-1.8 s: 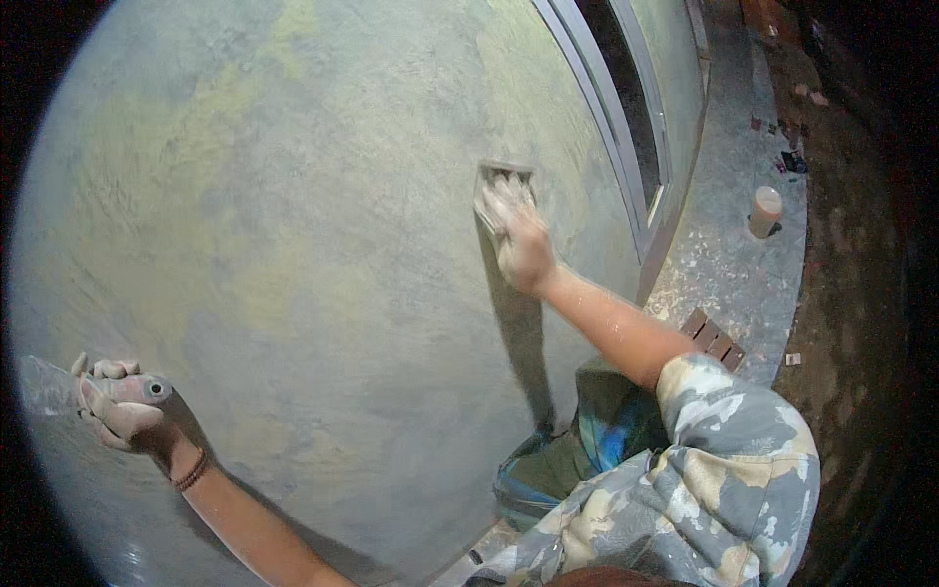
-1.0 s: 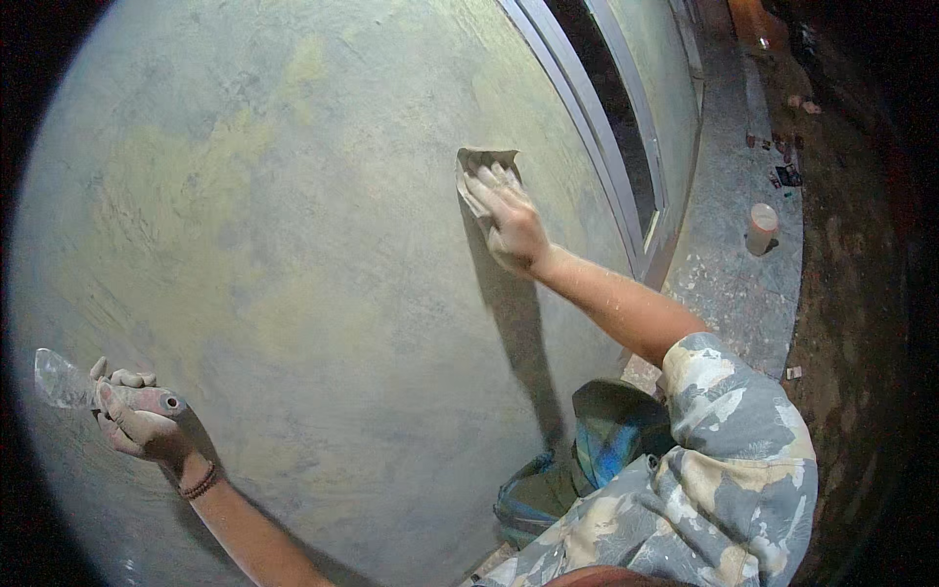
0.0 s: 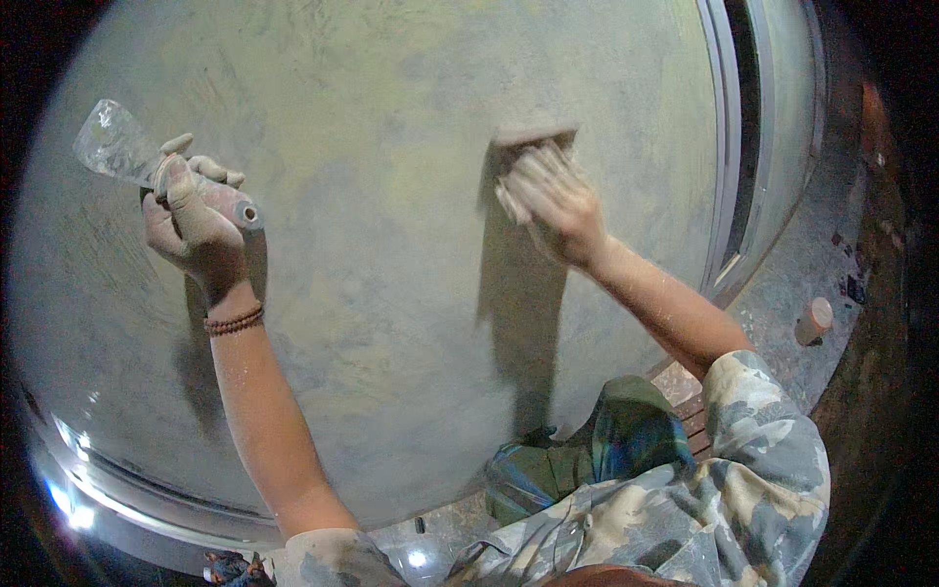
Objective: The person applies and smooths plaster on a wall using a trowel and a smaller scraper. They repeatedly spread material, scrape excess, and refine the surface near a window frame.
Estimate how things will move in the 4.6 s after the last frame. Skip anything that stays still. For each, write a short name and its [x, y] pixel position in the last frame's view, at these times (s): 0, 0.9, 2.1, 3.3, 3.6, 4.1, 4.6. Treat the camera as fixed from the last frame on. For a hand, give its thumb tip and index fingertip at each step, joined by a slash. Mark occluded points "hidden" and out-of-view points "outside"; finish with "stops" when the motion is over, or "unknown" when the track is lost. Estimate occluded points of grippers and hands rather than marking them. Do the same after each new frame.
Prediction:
metal putty scraper: [161, 173] [156, 178] [171, 177] [223, 188] [299, 212] [147, 130] hidden
folded sandpaper sheet: [531, 158] [461, 76] [313, 19] outside hidden hidden hidden
left hand: [173, 160]/[196, 147] [167, 168]/[193, 154] [180, 166]/[199, 145] [231, 178]/[260, 177] [305, 214]/[321, 213] [143, 131]/[163, 130] unknown
right hand: [516, 213]/[510, 185] [440, 195]/[416, 158] [326, 91]/[298, 72] outside unknown

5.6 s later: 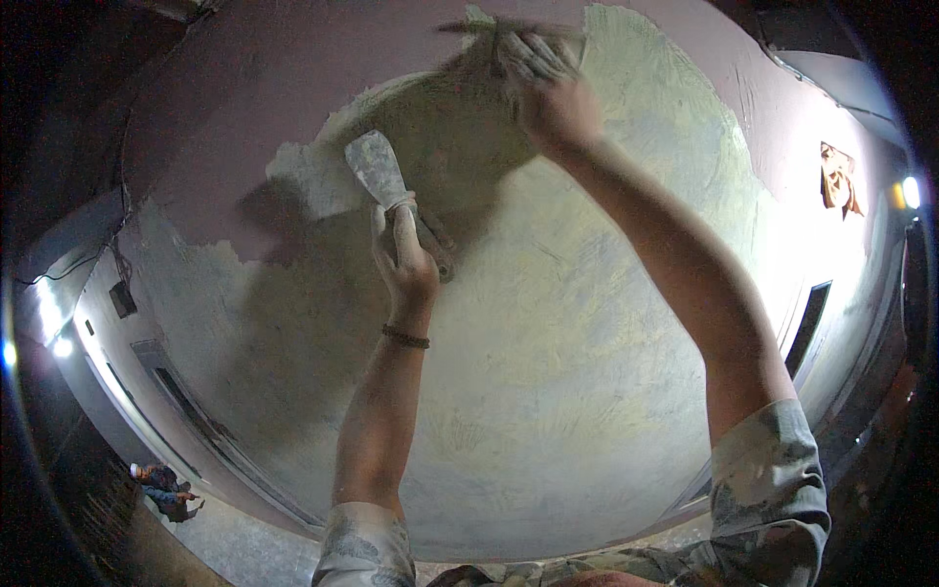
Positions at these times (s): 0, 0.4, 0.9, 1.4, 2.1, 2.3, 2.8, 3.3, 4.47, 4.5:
metal putty scraper: [399, 203] [396, 207] [399, 209] [386, 210] [479, 161] [492, 142] [484, 124] [500, 121] [579, 358] [576, 370]
folded sandpaper sheet: [537, 50] [523, 55] [583, 118] [557, 217] [695, 121] [694, 119] [693, 118] [694, 119] [597, 409] [589, 415]
left hand: [396, 207]/[401, 195] [395, 214]/[412, 207] [403, 208]/[418, 208] [393, 207]/[403, 209] [505, 164]/[468, 100] [516, 141]/[475, 81] [508, 115]/[485, 62] [531, 97]/[504, 60] [586, 342]/[579, 345] [583, 355]/[575, 358]
right hand: [505, 147]/[504, 130] [486, 113]/[475, 83] [564, 163]/[546, 124] [560, 258]/[543, 225] [672, 147]/[673, 115] [672, 147]/[671, 119] [669, 144]/[671, 119] [672, 147]/[675, 121] [595, 384]/[584, 355] [585, 402]/[575, 373]

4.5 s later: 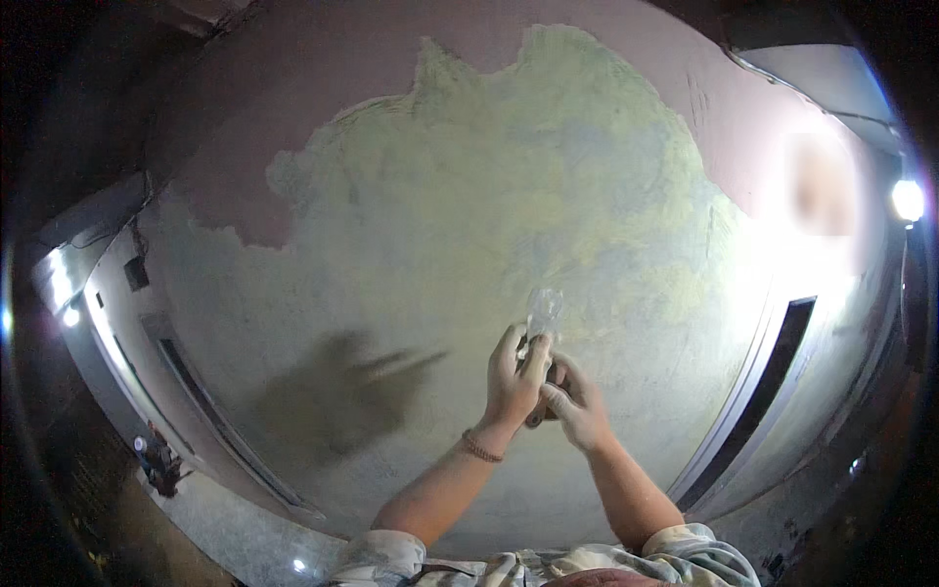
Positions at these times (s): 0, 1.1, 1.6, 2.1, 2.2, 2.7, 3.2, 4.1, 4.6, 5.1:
metal putty scraper: [540, 343] [634, 403] [636, 571] outside [618, 564] [714, 214] [745, 220] [744, 227] [746, 219] [744, 227]
folded sandpaper sheet: [552, 387] [482, 315] [416, 192] [439, 213] [456, 228] [600, 165] [645, 161] [681, 153] stops
left hand: [545, 330]/[541, 334] [501, 316]/[482, 285] [439, 205]/[419, 185] [457, 219]/[450, 201] [466, 226]/[462, 206] [593, 174]/[609, 150] [642, 166]/[659, 141] [678, 162]/[693, 135] stops
right hand: [547, 374]/[543, 350] [625, 409]/[624, 398] [628, 566]/[630, 572] outside [616, 560]/[618, 567] [716, 242]/[716, 222] [744, 240]/[746, 226] stops

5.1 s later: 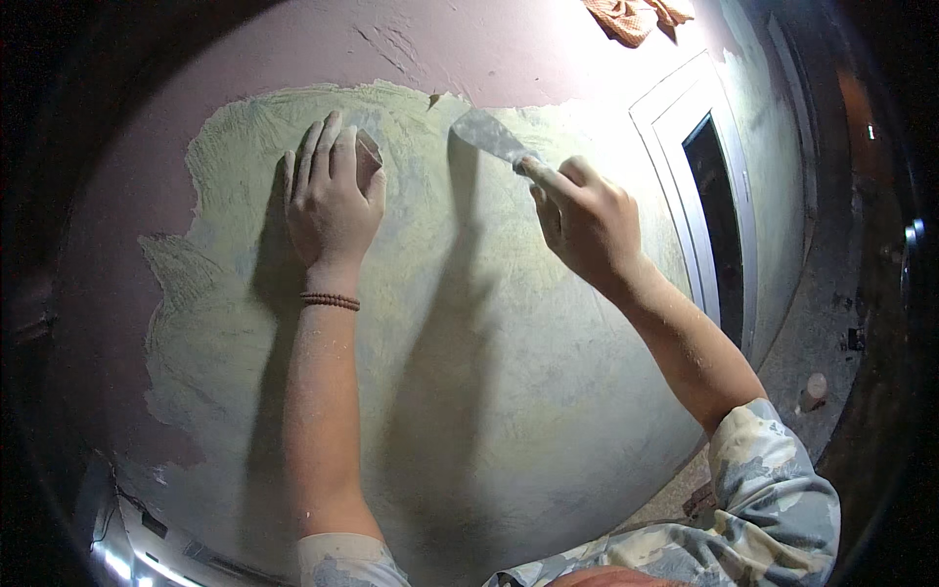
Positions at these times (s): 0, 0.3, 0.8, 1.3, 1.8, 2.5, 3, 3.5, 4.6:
metal putty scraper: [524, 161] [497, 117] [518, 161] [487, 116] [475, 105] [475, 77] [494, 96] [493, 100] [490, 84]
right hand: [537, 180]/[522, 158] [526, 160]/[508, 139] [526, 170]/[512, 151] [509, 149]/[492, 127] [508, 139]/[489, 120] [510, 111]/[489, 92] [510, 114]/[498, 100] [517, 116]/[499, 99] [516, 106]/[498, 91]

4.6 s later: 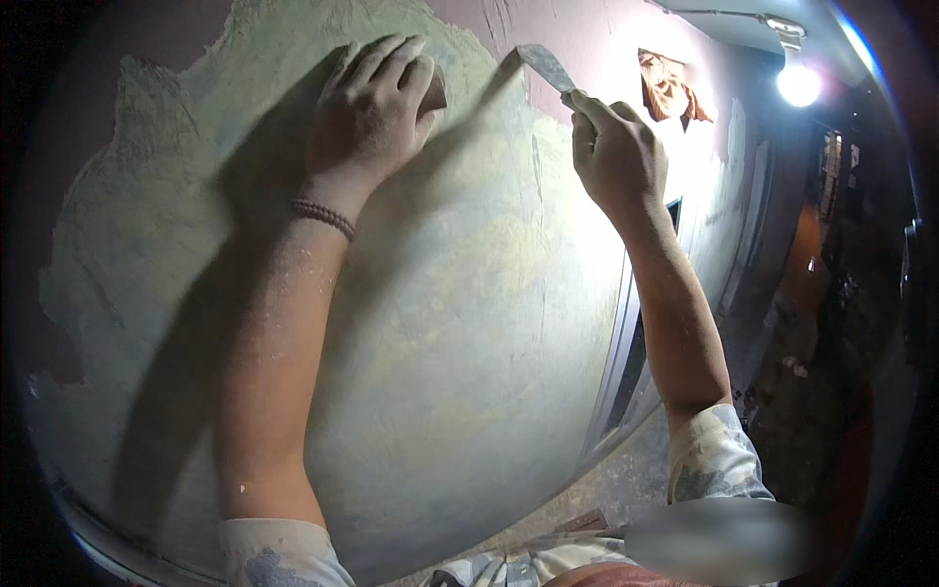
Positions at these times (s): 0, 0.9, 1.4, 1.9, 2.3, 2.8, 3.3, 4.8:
metal putty scraper: [571, 95] [565, 80] [564, 62] [567, 88] [559, 76] [551, 83] [547, 81] [555, 100]
right hand: [583, 124]/[573, 105] [574, 100]/[566, 79] [574, 94]/[564, 73] [577, 101]/[568, 83] [569, 98]/[561, 79] [567, 103]/[552, 89] [566, 103]/[560, 84] [572, 104]/[559, 91]

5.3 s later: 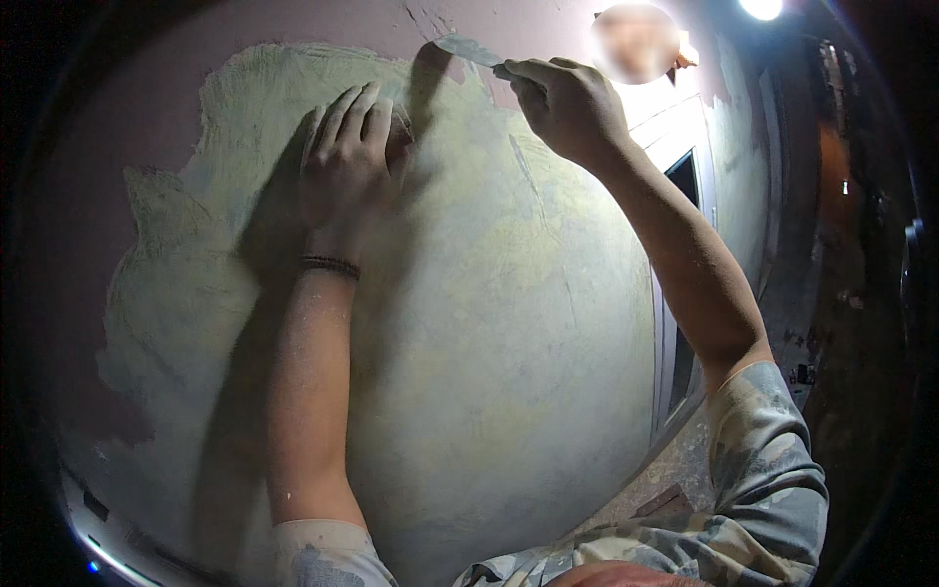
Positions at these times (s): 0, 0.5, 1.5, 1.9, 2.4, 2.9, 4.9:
metal putty scraper: [503, 68] [496, 67] [488, 38] [514, 51] [502, 50] [508, 57] [477, 44]
right hand: [520, 83]/[508, 69] [514, 91]/[508, 72] [510, 57]/[498, 44] [518, 61]/[508, 48] [522, 66]/[515, 52] [507, 60]/[499, 46] [506, 54]/[499, 42]

